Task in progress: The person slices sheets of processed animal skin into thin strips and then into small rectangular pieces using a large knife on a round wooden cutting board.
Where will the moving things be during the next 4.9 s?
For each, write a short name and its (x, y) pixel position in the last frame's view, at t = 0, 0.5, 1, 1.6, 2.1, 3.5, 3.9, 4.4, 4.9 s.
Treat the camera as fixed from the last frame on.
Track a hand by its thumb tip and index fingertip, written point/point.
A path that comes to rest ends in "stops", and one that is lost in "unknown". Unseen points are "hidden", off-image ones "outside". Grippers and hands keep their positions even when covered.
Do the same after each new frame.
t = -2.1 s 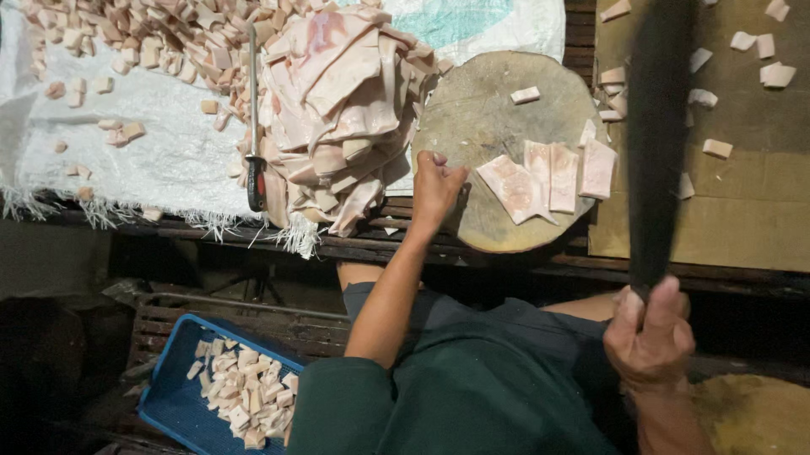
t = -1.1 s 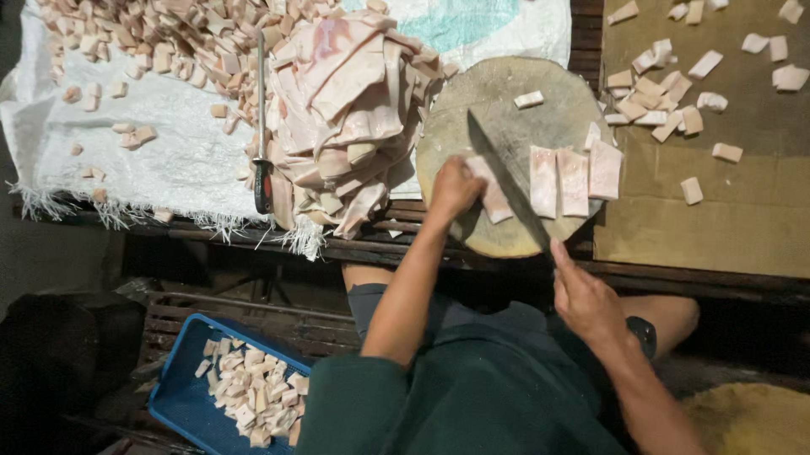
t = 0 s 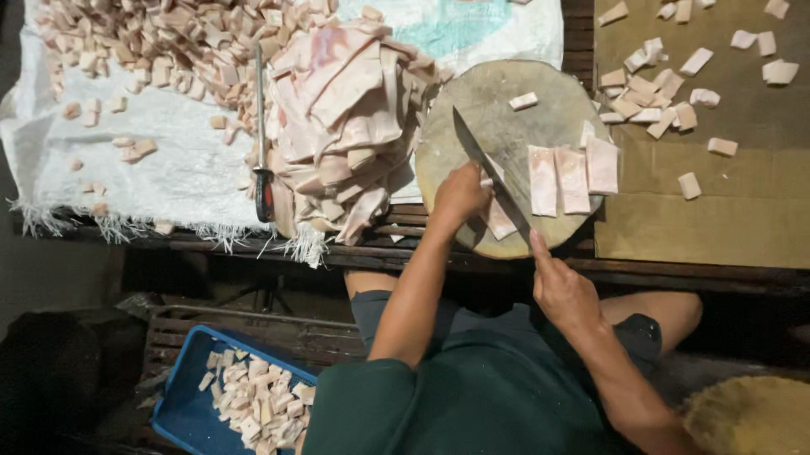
large machete knife: (501, 190) (561, 193) (543, 191) (573, 177) (565, 178) (570, 229) (546, 201) (568, 169) (549, 184)
wide tapered skin piece: (496, 205) (470, 189) (483, 192) (484, 190) (489, 186) hidden hidden hidden hidden
narrow tapered skin strip: hidden hidden (506, 156) (506, 156) (506, 156) (506, 156) (506, 156) (489, 171) (477, 179)
left hand: (487, 187)/(478, 172) (449, 185)/(444, 179) (465, 197)/(462, 192) (465, 197)/(463, 188) (475, 191)/(467, 187) (481, 176)/(483, 165) (470, 103)/(468, 112) (466, 194)/(459, 173) (468, 193)/(463, 182)
right hand: (544, 272)/(540, 233) (579, 287)/(590, 247) (574, 297)/(583, 262) (588, 304)/(597, 280) (588, 304)/(603, 267) (603, 319)/(610, 293) (595, 301)/(592, 257) (595, 280)/(607, 250) (582, 294)/(593, 255)

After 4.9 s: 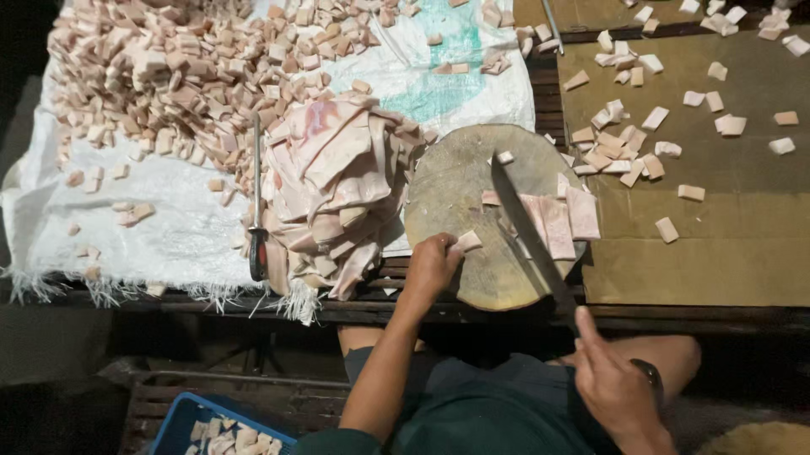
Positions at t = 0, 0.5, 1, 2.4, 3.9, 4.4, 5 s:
large machete knife: (534, 243) (547, 242) (623, 237) (546, 241) (571, 220) (538, 250) (540, 237)
rectangular pink skin strip: (534, 225) (534, 225) (534, 225) (468, 233) (493, 225) (484, 235) (476, 243)
left hand: (459, 252)/(453, 243) (466, 247)/(459, 237) (524, 218)/(525, 200) (470, 222)/(471, 218) (465, 239)/(470, 224) (462, 239)/(458, 233) (460, 243)/(456, 239)
right hand: (578, 350)/(583, 310) (581, 340)/(588, 304) (622, 320)/(641, 288) (576, 322)/(582, 283) (605, 329)/(617, 294) (584, 342)/(582, 302) (583, 338)/(587, 300)

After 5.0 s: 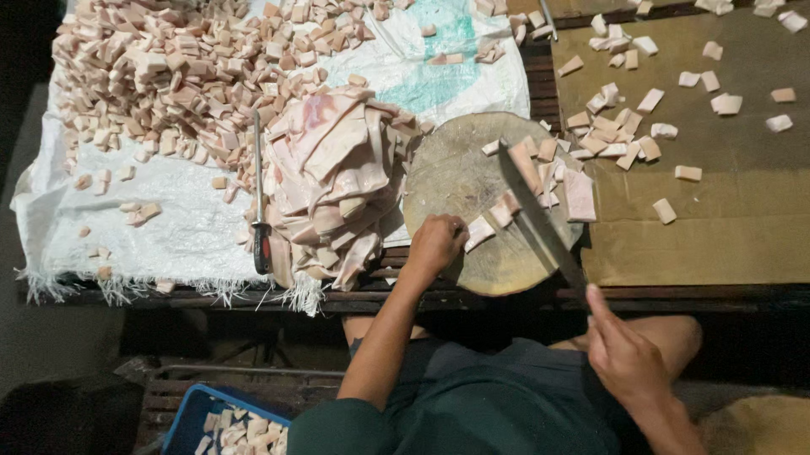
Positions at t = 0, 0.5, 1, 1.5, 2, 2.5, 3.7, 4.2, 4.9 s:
large machete knife: (544, 227) (533, 237) (589, 228) (593, 253) (529, 244) (576, 219) (577, 216) (569, 223) (676, 221)
rectangular pink skin strip: (525, 167) (525, 167) (525, 167) (541, 170) (536, 158) (503, 234) (492, 226) (492, 230) hidden
left hand: (466, 236)/(462, 232) (467, 241)/(463, 238) (492, 199)/(495, 177) (510, 172)/(507, 162) (490, 171)/(491, 160) (465, 273)/(469, 248) (488, 259)/(479, 253) (494, 264)/(477, 253) (571, 174)/(601, 153)
right hand: (590, 327)/(593, 288) (581, 340)/(583, 299) (612, 321)/(621, 285) (625, 340)/(635, 305) (584, 334)/(580, 292) (603, 317)/(615, 284) (603, 328)/(610, 302) (600, 337)/(609, 312) (663, 314)/(687, 278)

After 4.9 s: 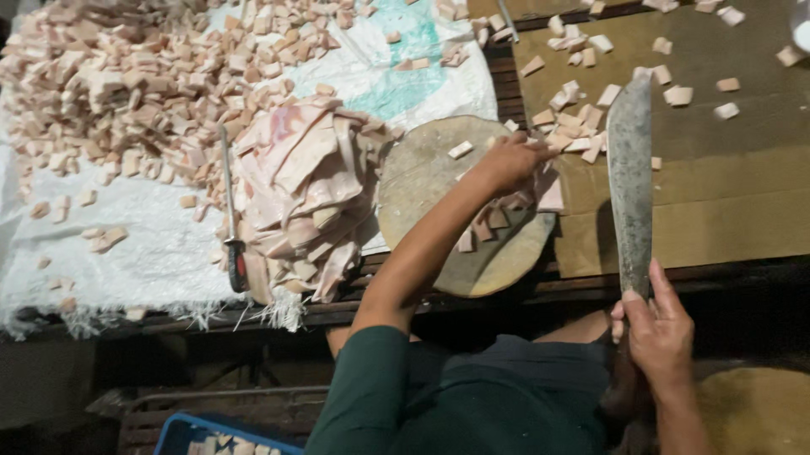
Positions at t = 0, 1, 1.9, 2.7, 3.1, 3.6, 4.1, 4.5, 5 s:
large machete knife: (633, 209) (492, 247) (510, 227) (442, 241) (442, 250) (455, 222) (519, 220) (509, 253) (536, 218)
broad rectangular skin strip: (549, 190) (398, 208) (459, 243) (394, 228) (382, 228) (452, 219) stops
left hand: (535, 168)/(561, 147) (390, 220)/(392, 201) (461, 238)/(458, 221) (407, 231)/(402, 226) (405, 253)/(408, 239) (478, 267)/(481, 259) (444, 244)/(435, 243) (445, 246)/(443, 232) (450, 249)/(442, 242)
right hand: (626, 298)/(647, 263) (548, 322)/(540, 285) (547, 308)/(548, 271) (505, 309)/(489, 274) (512, 318)/(493, 283) (515, 303)/(502, 267) (560, 331)/(567, 295) (555, 338)/(552, 296) (561, 333)/(565, 311)

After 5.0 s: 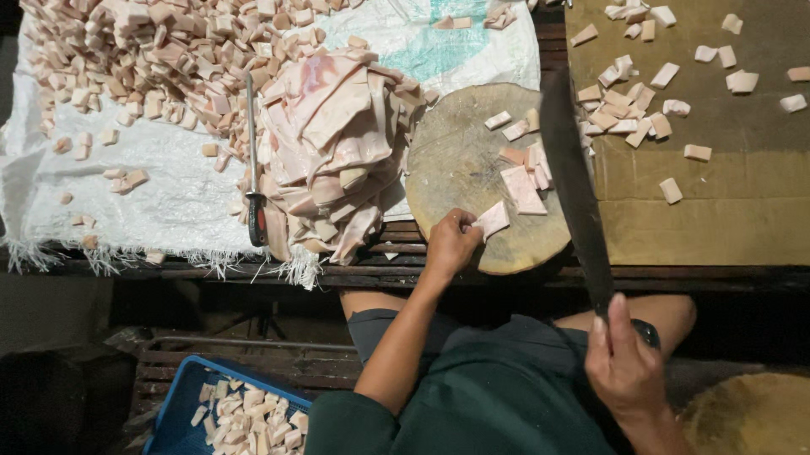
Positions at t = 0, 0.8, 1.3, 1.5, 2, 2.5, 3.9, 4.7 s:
large machete knife: (580, 202) (518, 236) (535, 197) (494, 183) (570, 183) (501, 222) (562, 160) (524, 210)
round wooden cutting board: (499, 178) (499, 178) (499, 172) (487, 157) stops
broad rectangular skin strip: (523, 191) (523, 191) (523, 191) (511, 180) (490, 160) (408, 117) (477, 203) hidden
left hand: (479, 228)/(470, 220) (478, 244)/(465, 234) (513, 263)/(490, 230) (474, 248)/(454, 202) (505, 190)/(473, 163) (419, 145)/(408, 128) (466, 210)/(458, 209) (460, 193)/(451, 181)
right hand: (593, 322)/(602, 300) (569, 331)/(567, 289) (546, 262)/(559, 230) (512, 255)/(523, 224) (570, 261)/(589, 229) (547, 298)/(551, 259) (570, 279)/(576, 269) (560, 287)/(566, 249)

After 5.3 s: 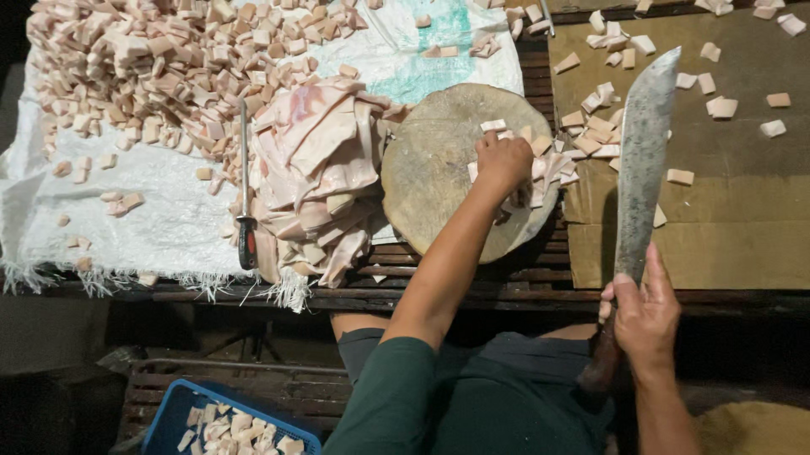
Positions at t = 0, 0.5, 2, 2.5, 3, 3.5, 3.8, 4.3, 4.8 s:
large machete knife: (637, 190) (623, 196) (490, 248) (578, 174) (577, 192) (598, 197) (612, 182) (541, 214) (559, 219)
large pale skin sheet: (323, 142) (323, 142) (323, 142) (327, 135) (321, 130) (325, 97) (437, 191) (416, 196) (433, 190)
bunch of small cut skin pieces: (532, 174) (534, 171) (503, 184) (593, 148) (574, 146) stops
left hand: (522, 154)/(521, 150) (523, 170)/(523, 160) (360, 165)/(344, 145) (320, 160)/(305, 128) (307, 111)/(301, 104) (281, 75)/(278, 66) (423, 209)/(424, 197) (346, 223)/(365, 214) (425, 197)/(383, 168)
right hand: (620, 279)/(650, 241) (611, 280)/(635, 244) (568, 326)/(548, 281) (601, 260)/(616, 222) (586, 275)/(601, 240) (603, 281)/(621, 243) (604, 278)/(628, 240) (562, 295)/(574, 259) (568, 291)/(583, 255)

